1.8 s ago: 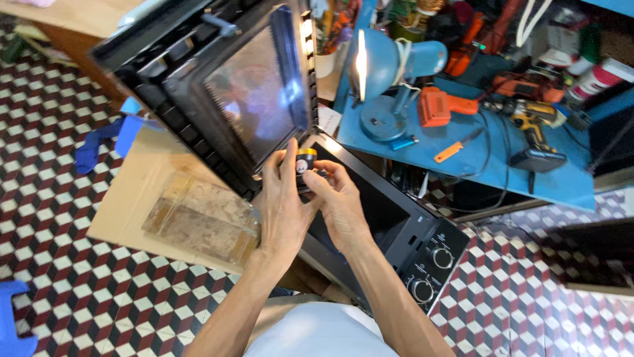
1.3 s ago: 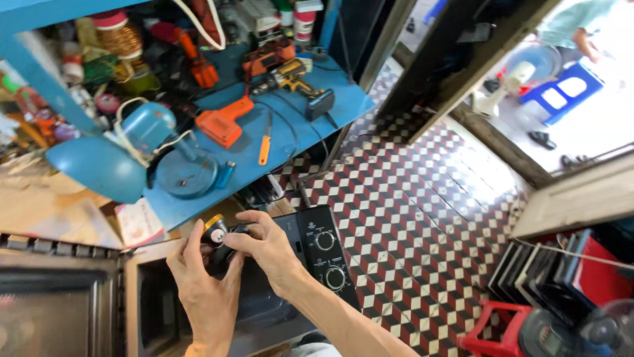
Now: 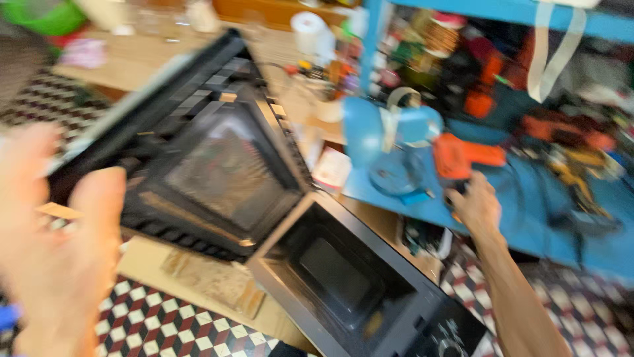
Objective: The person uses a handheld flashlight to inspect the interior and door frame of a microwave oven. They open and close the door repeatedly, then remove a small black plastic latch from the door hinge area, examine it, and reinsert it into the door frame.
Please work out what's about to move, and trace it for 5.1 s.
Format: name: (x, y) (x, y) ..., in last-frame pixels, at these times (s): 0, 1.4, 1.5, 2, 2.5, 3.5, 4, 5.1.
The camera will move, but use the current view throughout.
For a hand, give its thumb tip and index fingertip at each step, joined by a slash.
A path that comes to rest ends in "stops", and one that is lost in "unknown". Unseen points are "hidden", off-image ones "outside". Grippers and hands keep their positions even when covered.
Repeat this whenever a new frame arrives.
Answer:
black plastic door latch: hidden (212, 86) (214, 88) (210, 90) (210, 94) (208, 87) (282, 201) (356, 209)
left hand: (130, 173)/(89, 126) (165, 62)/(154, 73) (164, 63)/(153, 74) (163, 64)/(153, 74) (163, 70)/(161, 70) (168, 133)/(146, 110) (243, 249)/(225, 237) (328, 220)/(319, 208)
right hand: (439, 183)/(465, 165) (220, 55)/(217, 77) (223, 60)/(221, 80) (220, 62)/(219, 89) (211, 81)/(226, 104) (229, 92)/(241, 79) (285, 181)/(296, 168) (374, 199)/(384, 191)

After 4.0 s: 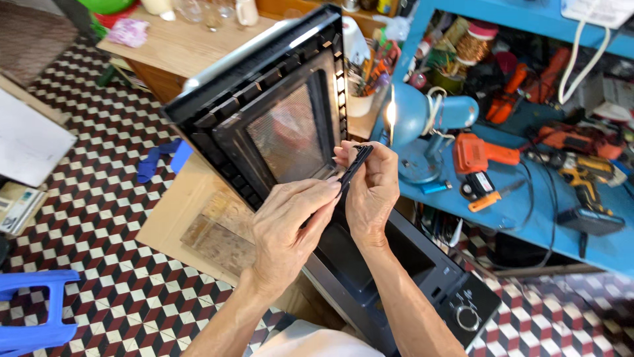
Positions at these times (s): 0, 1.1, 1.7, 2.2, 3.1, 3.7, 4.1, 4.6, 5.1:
black plastic door latch: (352, 170) (396, 188) (387, 187) (382, 192) (374, 194) (371, 195) (370, 197) (375, 197) (362, 196)
left hand: (335, 199)/(331, 185) (376, 194)/(371, 183) (377, 180)/(379, 169) (374, 181)/(381, 173) (366, 187)/(369, 176) (362, 188)/(364, 175) (363, 190)/(364, 179) (351, 199)/(359, 212) (340, 196)/(355, 210)
right hand: (354, 153)/(363, 144) (411, 182)/(421, 175) (411, 199)/(411, 189) (423, 220)/(429, 205) (419, 232)/(421, 226) (416, 228)/(423, 215) (384, 219)/(384, 199) (396, 200)/(394, 194) (383, 198)/(381, 195)

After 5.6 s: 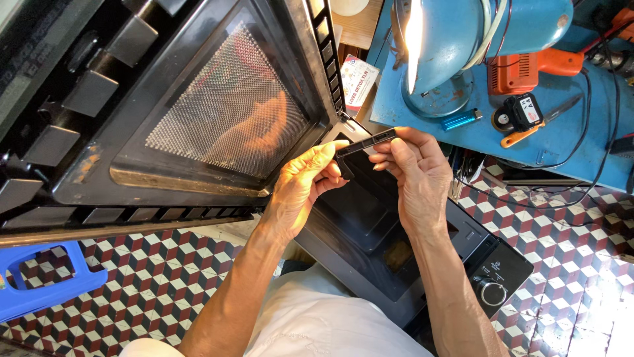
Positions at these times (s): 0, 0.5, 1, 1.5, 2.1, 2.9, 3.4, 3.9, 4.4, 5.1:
black plastic door latch: (365, 144) (361, 142) (369, 139) (366, 140) (356, 160) (350, 181) (355, 185) (359, 189) (360, 191) (358, 180)
left hand: (327, 152)/(342, 148) (325, 154)/(334, 144) (324, 150)/(334, 141) (328, 155)/(337, 140) (344, 164)/(343, 143) (327, 157)/(335, 148) (326, 165)/(337, 151) (329, 171)/(340, 157) (326, 174)/(333, 158) (325, 169)/(331, 149)
right hand: (400, 143)/(397, 133) (394, 141)/(390, 132) (401, 143)/(402, 132) (397, 143)/(394, 135) (374, 163)/(363, 164) (376, 171)/(368, 192) (384, 170)/(372, 185) (390, 170)/(380, 176) (383, 169)/(375, 183) (381, 152)/(372, 159)

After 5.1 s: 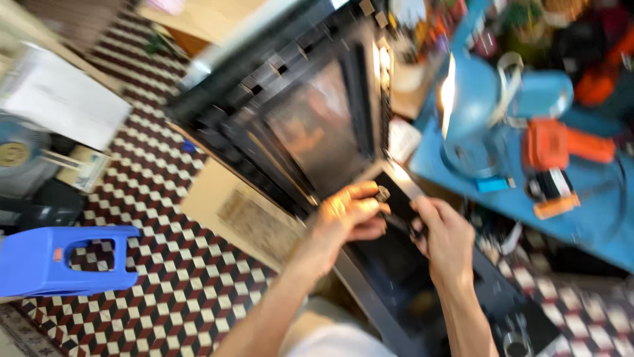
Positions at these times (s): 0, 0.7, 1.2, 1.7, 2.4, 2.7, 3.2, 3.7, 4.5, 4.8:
black flashlight with gold rim: (547, 185) (547, 185) (547, 185) (547, 185) (547, 164) (551, 189) (409, 229) (404, 229) (396, 227) (395, 227)
black plastic door latch: (397, 219) (368, 223) (364, 220) (363, 221) (351, 182) (361, 186) (365, 186) (357, 192) (357, 191) (362, 190)
left hand: (371, 200)/(378, 189) (358, 247)/(362, 229) (343, 232)/(345, 216) (334, 232)/(339, 224) (335, 201)/(336, 188) (346, 204)/(348, 193) (345, 205)/(348, 196) stops
right hand: (421, 200)/(412, 206) (394, 207)/(375, 210) (397, 221)/(392, 208) (556, 232)/(547, 224) (523, 154)/(558, 144) (529, 196)/(563, 184) (392, 247)/(425, 213) (388, 242)/(417, 206) (380, 241)/(412, 208) (380, 242)/(409, 209)

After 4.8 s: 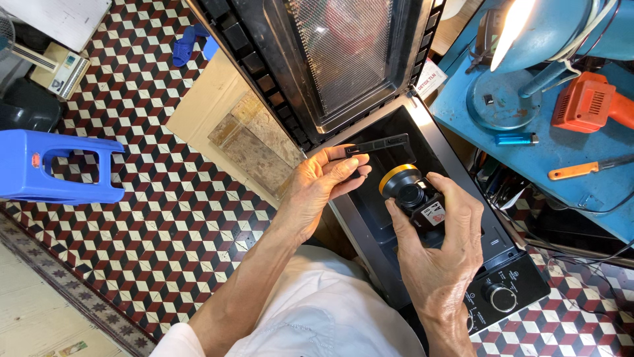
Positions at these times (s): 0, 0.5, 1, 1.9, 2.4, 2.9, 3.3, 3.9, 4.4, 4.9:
black flashlight with gold rim: (414, 196) (386, 206) (388, 205) (473, 202) (441, 201) (429, 204) (421, 206) (445, 203) (511, 210) (552, 227)
black plastic door latch: (376, 145) (374, 141) (371, 141) (370, 138) (365, 134) (371, 144) (379, 148) (388, 155) (396, 161) (401, 162)
left hand: (352, 162)/(354, 151) (348, 165)/(351, 149) (348, 165)/(351, 148) (350, 159)/(349, 148) (342, 155)/(343, 147) (346, 159)/(344, 147) (351, 165)/(349, 156) (356, 166)/(359, 157) (368, 172)/(368, 164) (368, 167)/(371, 160)
right hand: (391, 208)/(433, 178) (368, 226)/(399, 183) (369, 225)/(399, 180) (429, 204)/(483, 182) (402, 208)/(450, 176) (393, 211)/(440, 177) (386, 214)/(431, 181) (390, 219)/(438, 185) (417, 216)/(475, 189) (428, 221)/(489, 200)

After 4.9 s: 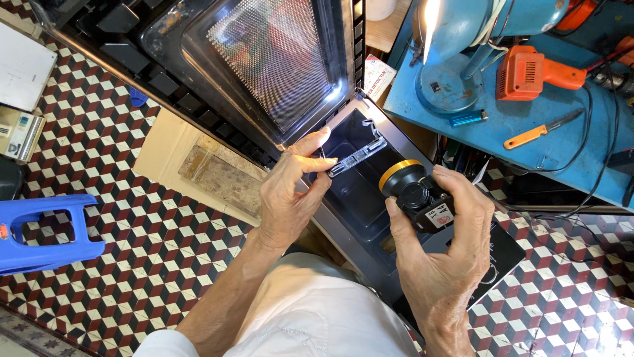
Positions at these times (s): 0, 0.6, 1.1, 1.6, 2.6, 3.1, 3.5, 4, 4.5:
black flashlight with gold rim: (417, 195) (409, 195) (401, 193) (393, 193) (386, 198) (386, 201) (377, 204) (383, 181) (400, 174)
black plastic door latch: (357, 157) (353, 153) (350, 150) (341, 129) (343, 117) (337, 119) (342, 118) (347, 148) (346, 131)
left hand: (329, 167)/(328, 160) (325, 165)/(323, 157) (326, 165)/(325, 158) (328, 150)/(316, 126) (315, 143)/(321, 133) (316, 147)/(317, 135) (320, 147)/(326, 129) (328, 155)/(335, 145) (340, 152)/(344, 135)
right hand: (390, 207)/(436, 176) (384, 207)/(431, 174) (375, 207)/(421, 175) (368, 205)/(411, 171) (362, 213)/(402, 178) (362, 214)/(403, 181) (353, 219)/(393, 183) (369, 198)/(402, 157) (382, 191)/(422, 145)

